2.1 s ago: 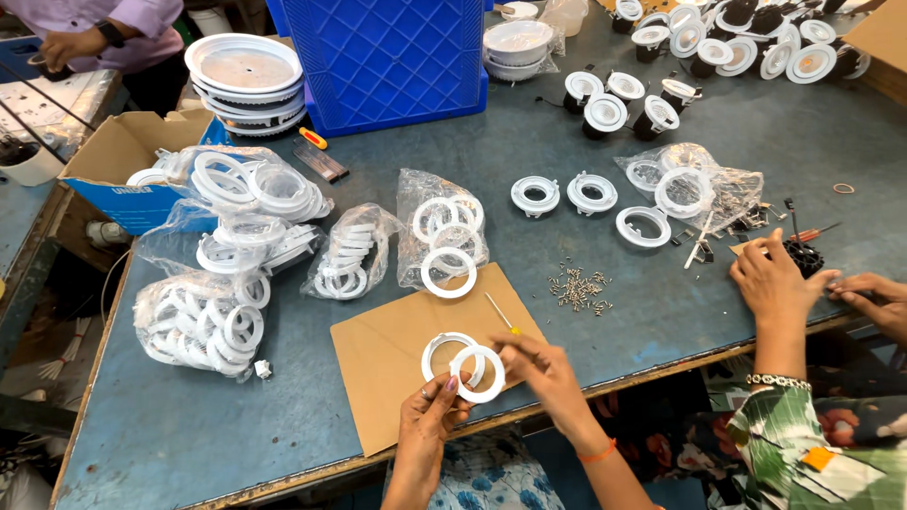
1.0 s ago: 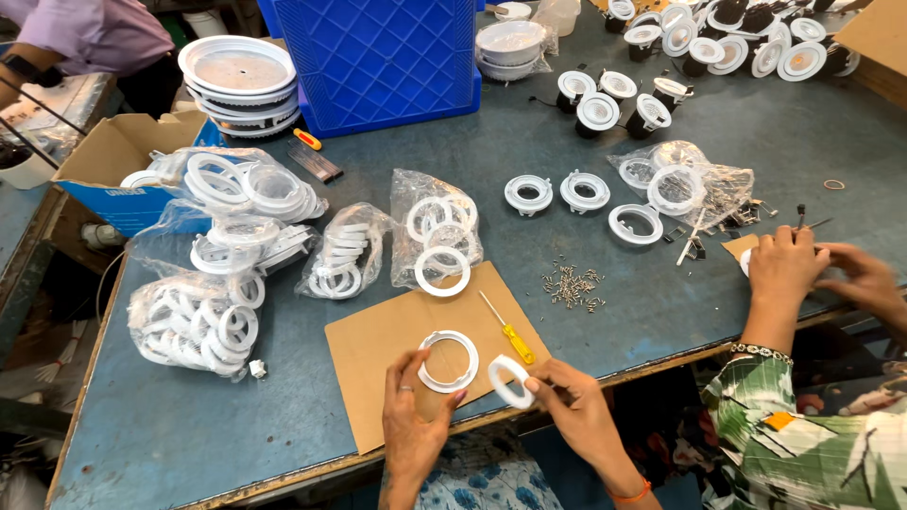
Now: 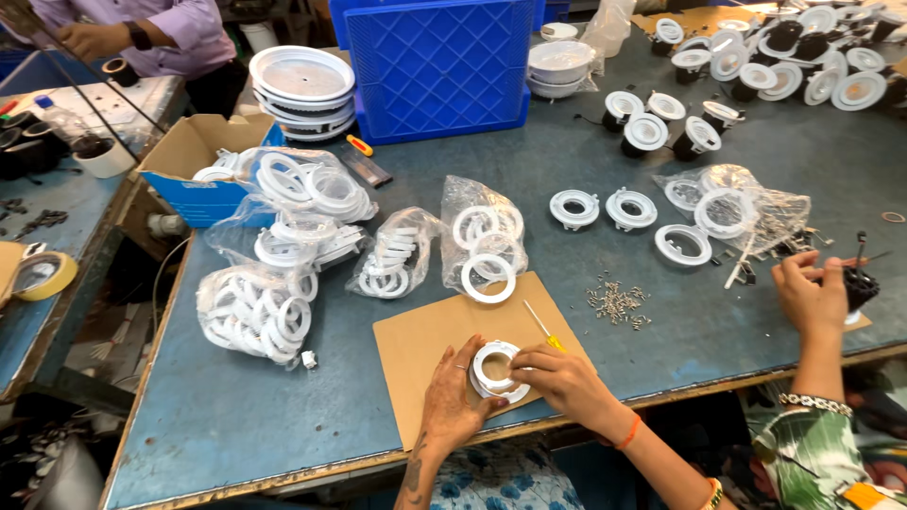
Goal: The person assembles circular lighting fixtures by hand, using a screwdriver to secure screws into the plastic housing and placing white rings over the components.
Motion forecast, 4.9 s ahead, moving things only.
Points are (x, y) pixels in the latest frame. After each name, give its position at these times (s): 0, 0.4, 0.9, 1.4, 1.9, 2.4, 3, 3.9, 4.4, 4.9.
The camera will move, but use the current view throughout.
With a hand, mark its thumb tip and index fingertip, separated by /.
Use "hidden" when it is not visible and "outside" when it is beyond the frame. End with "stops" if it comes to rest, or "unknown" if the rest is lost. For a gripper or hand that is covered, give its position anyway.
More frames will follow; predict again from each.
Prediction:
right hand: (532, 385)/(514, 374) (534, 384)/(517, 374) (524, 380)/(509, 373) (501, 391)/(498, 381) (506, 390)/(498, 384) (507, 391)/(498, 383) (506, 388)/(496, 379) (506, 385)/(492, 382) (506, 365)/(490, 356) (545, 332)/(568, 340)

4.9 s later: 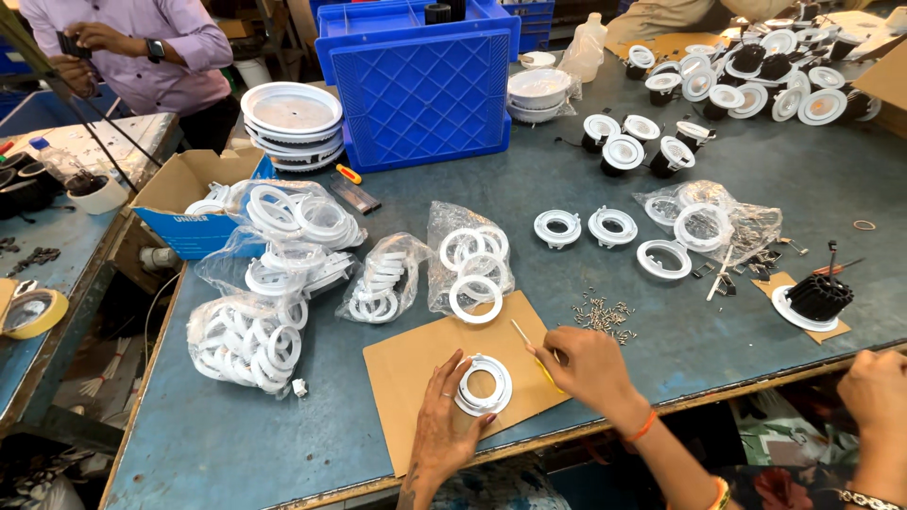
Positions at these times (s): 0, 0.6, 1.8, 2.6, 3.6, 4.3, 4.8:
yellow-handled screwdriver: (536, 354) (620, 332) (669, 326) (582, 407) (530, 425) (566, 448) (580, 423)
small metal screw: hidden hidden hidden (463, 362) (471, 375) (510, 408) (529, 396)
left hand: (492, 419)/(466, 359) (480, 382)/(467, 351) (587, 308)/(585, 304) (458, 353)/(463, 357) (467, 368)/(473, 372) (510, 411)/(480, 354) (515, 410)/(478, 352)
right hand: (532, 350)/(554, 357) (609, 346)/(600, 337) (638, 354)/(626, 336) (551, 392)/(553, 374) (523, 413)/(513, 391) (561, 465)/(553, 440) (568, 449)/(565, 423)

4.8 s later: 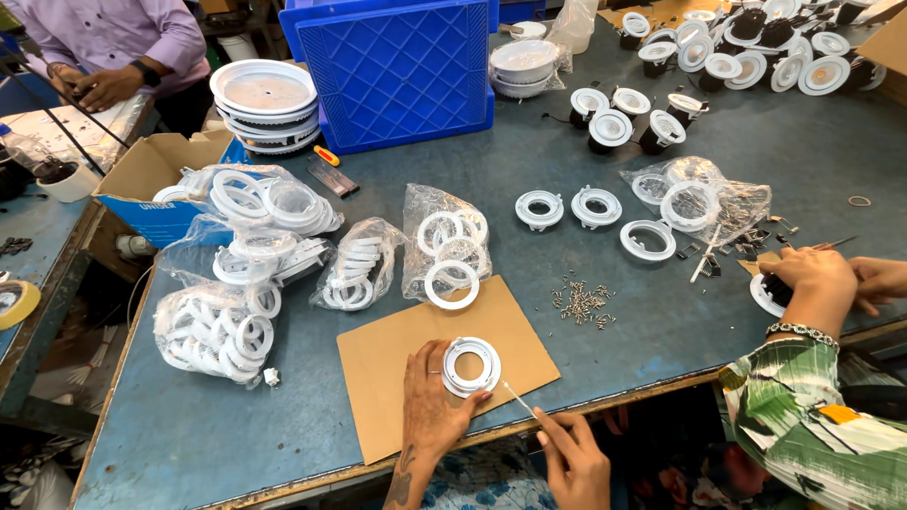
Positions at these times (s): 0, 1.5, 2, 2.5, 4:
white inner ring: (469, 366) (470, 362) (479, 363) (481, 363) (488, 365)
yellow-handled screwdriver: (537, 415) (516, 423) (526, 422) (524, 419) (573, 350)
small metal screw: (503, 382) (481, 390) (495, 390) (494, 388) hidden
left hand: (488, 397)/(449, 340) (471, 392)/(475, 378) (477, 396)/(487, 376) (489, 376)/(488, 372) (492, 392)/(468, 333)
right hand: (543, 435)/(539, 409) (524, 442)/(516, 416) (530, 439)/(525, 413) (531, 439)/(525, 413) (499, 387)/(484, 372)

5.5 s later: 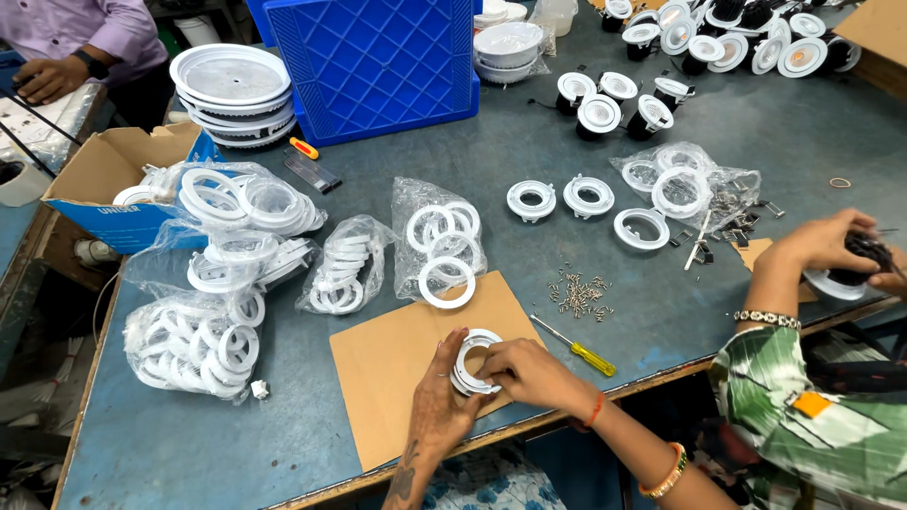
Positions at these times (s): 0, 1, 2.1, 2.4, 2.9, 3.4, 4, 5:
yellow-handled screwdriver: (574, 347) (559, 341) (611, 319) (612, 320) (616, 325) (585, 390) (519, 417) (526, 434)
small metal screw: hidden hidden hidden hidden (525, 275) (450, 372) (465, 394) (492, 397)
left hand: (492, 398)/(460, 329) (492, 394)/(461, 331) (550, 317)/(554, 314) (550, 315)/(552, 314) (523, 273)/(524, 274) (441, 375)/(446, 365) (457, 385)/(469, 399) (488, 390)/(491, 395)
right hand: (492, 382)/(480, 377) (537, 335)/(529, 327) (628, 328)/(613, 316) (630, 329)/(615, 316) (618, 327)/(619, 316) (576, 377)/(563, 360) (527, 433)/(519, 409) (538, 435)/(518, 424)

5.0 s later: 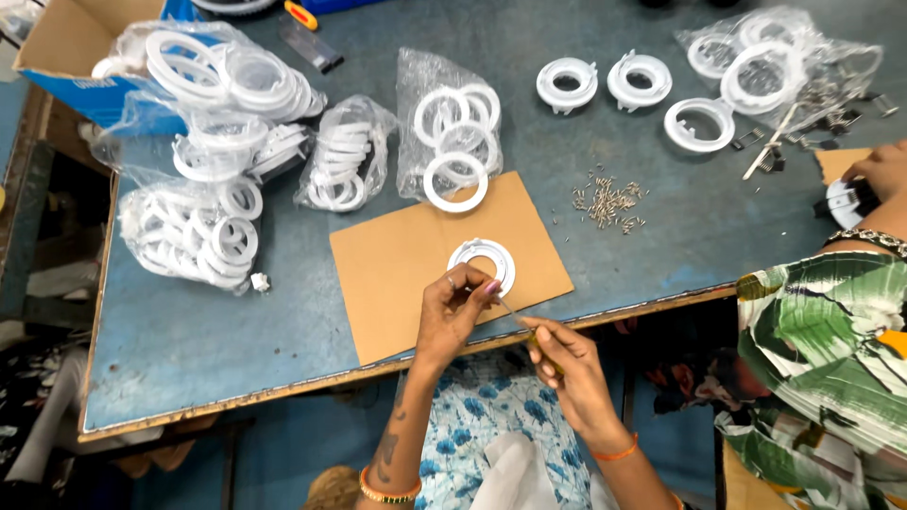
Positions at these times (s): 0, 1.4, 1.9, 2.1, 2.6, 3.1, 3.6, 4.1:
left hand: (493, 286)/(495, 291) (490, 303)/(495, 283) stops
right hand: (542, 334)/(522, 322) (533, 356)/(531, 329) (532, 355)/(531, 329) (529, 353)/(529, 329) (520, 346)/(526, 334) (519, 346)/(531, 337) (526, 337)/(532, 330) (524, 338)/(531, 330)

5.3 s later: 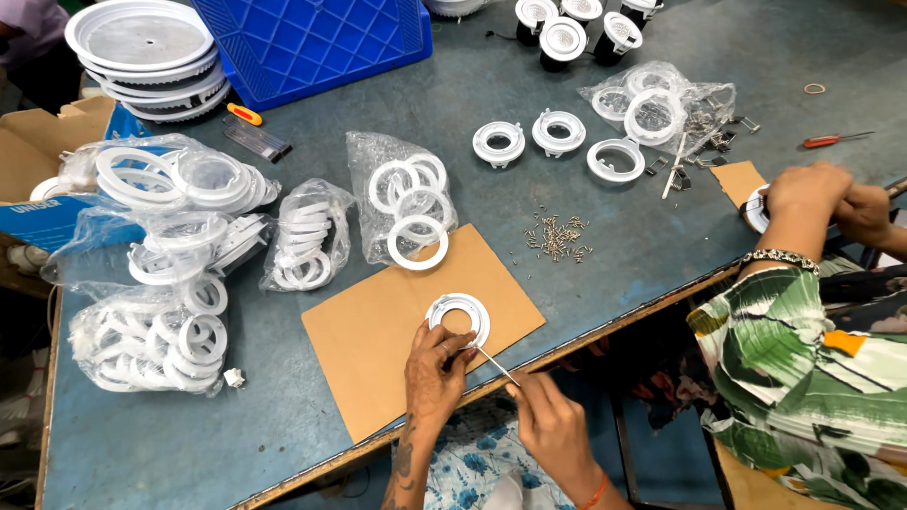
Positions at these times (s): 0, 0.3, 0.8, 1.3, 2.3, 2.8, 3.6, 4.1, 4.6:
white outer housing ring: (458, 323) (457, 324) (458, 322) (458, 325) (460, 324) (458, 321) (445, 312) (442, 312) (439, 323)
yellow-handled screwdriver: (516, 381) (510, 384) (515, 378) (509, 375) (524, 380) (592, 314) (591, 280) (585, 275) (599, 285)
left hand: (472, 352)/(475, 333) (472, 353)/(475, 334) (473, 353)/(476, 334) (472, 353)/(474, 336) (472, 354)/(474, 336) (491, 340)/(424, 288) (457, 337)/(446, 271) (460, 337)/(443, 277) (461, 297)/(474, 277)
right hand: (514, 387)/(518, 378) (509, 385)/(510, 374) (516, 380)/(504, 368) (513, 382)/(500, 365) (523, 389)/(514, 363) (584, 317)/(584, 293) (583, 278)/(585, 258) (581, 279)/(582, 259) (591, 280)/(594, 262)

